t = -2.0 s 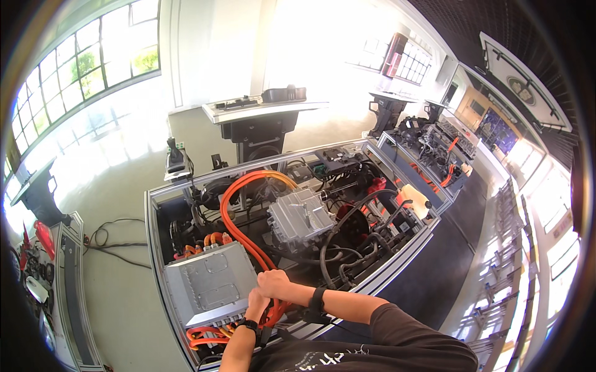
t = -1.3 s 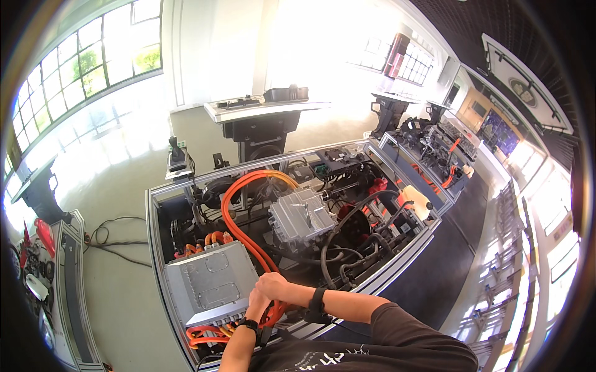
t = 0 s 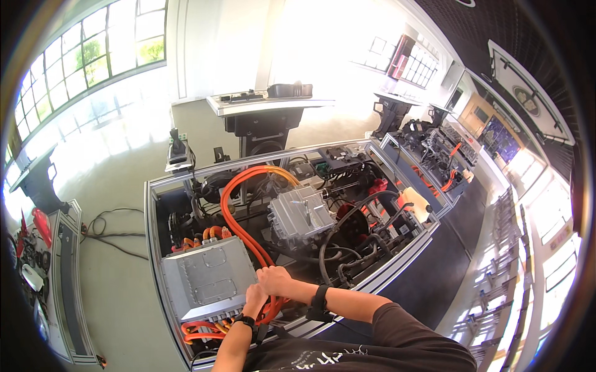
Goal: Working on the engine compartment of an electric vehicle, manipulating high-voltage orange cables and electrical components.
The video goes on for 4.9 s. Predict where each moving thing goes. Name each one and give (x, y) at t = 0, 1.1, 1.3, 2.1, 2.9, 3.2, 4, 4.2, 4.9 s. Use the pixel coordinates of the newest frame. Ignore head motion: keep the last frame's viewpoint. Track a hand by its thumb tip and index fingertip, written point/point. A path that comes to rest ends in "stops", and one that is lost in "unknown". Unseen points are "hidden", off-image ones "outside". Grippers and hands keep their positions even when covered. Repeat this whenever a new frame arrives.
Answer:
green-handled screwdriver: hidden (259, 288) (262, 291) (283, 298) (292, 311) (291, 313) (290, 313) (291, 314) (281, 272)
left hand: (268, 284)/(264, 283) (266, 288)/(265, 291) (270, 285)/(269, 288) (252, 311)/(250, 307) (187, 283)/(185, 281) (184, 276)/(182, 274) (188, 276)/(185, 275) (187, 274)/(186, 274) (231, 294)/(230, 292)
right hand: (264, 279)/(265, 276) (263, 284)/(264, 281) (267, 279)/(268, 276) (295, 281)/(293, 283) (303, 300)/(301, 300) (303, 303)/(302, 303) (303, 303)/(302, 303) (303, 303)/(302, 303) (291, 265)/(292, 262)

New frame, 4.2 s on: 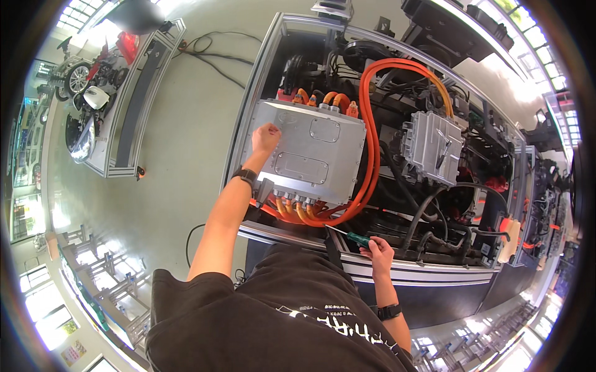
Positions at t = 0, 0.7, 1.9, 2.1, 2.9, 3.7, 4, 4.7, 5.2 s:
green-handled screwdriver: (353, 237) (379, 194) (379, 191) (380, 190) (378, 193) (371, 180) (358, 181) hidden hidden
left hand: (279, 130)/(277, 128) (314, 178)/(314, 176) (344, 195)/(344, 195) (343, 195)/(344, 195) (343, 194)/(346, 194) (347, 189)/(348, 191) (348, 188)/(350, 188) (360, 180)/(365, 176) (363, 174)/(366, 170)
right hand: (372, 238)/(370, 235) (395, 196)/(396, 192) (393, 192)/(395, 187) (393, 193)/(395, 188) (390, 199)/(394, 190) (374, 181)/(383, 182) (368, 175)/(369, 170) (365, 183)/(365, 187) (368, 178)/(372, 173)

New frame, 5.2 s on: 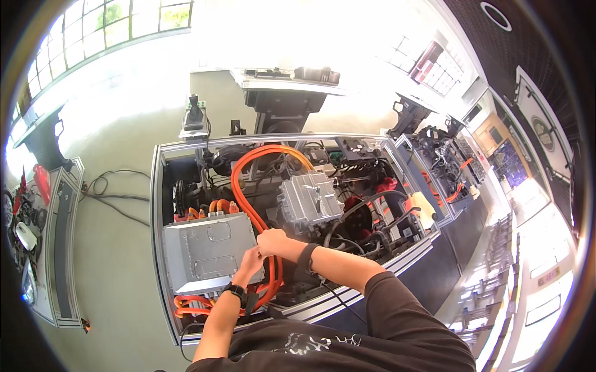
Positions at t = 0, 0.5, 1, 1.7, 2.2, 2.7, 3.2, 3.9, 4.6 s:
left hand: (263, 252)/(264, 248) (302, 297)/(302, 297) (369, 347)/(376, 349) (256, 265)/(257, 262) (266, 255)/(268, 244) (271, 256)/(270, 246) (271, 251)/(270, 244) (270, 254)/(268, 244) (272, 253)/(269, 249)

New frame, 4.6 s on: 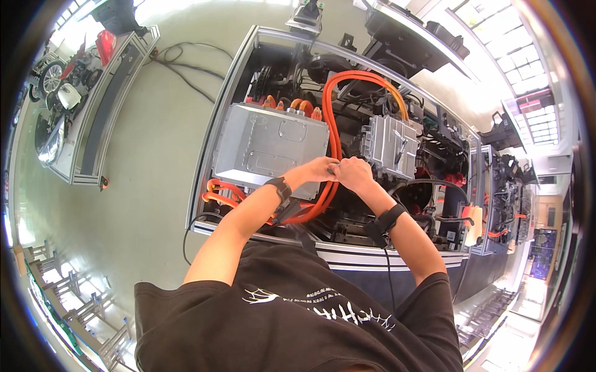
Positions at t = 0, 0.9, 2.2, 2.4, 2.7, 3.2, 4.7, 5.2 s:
left hand: (339, 177)/(338, 171) (342, 178)/(341, 172) (330, 177)/(329, 174) (325, 176)/(325, 173) stops
right hand: (332, 166)/(345, 169) (339, 166)/(353, 167) (336, 176)/(334, 168) (335, 178)/(333, 168) (338, 171)/(346, 166) (337, 180)/(340, 173) (338, 173)/(336, 169) (334, 170)/(347, 165)

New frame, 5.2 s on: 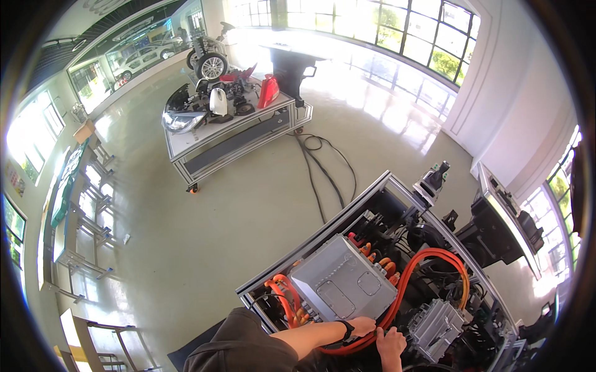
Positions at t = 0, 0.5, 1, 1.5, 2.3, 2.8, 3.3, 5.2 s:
right hand: (379, 329)/(391, 331) (377, 333)/(383, 328) (380, 330)/(389, 333) (378, 334)/(381, 330) (377, 334)/(386, 335) (374, 334)/(375, 328) (379, 332)/(389, 336) (380, 333)/(389, 332)

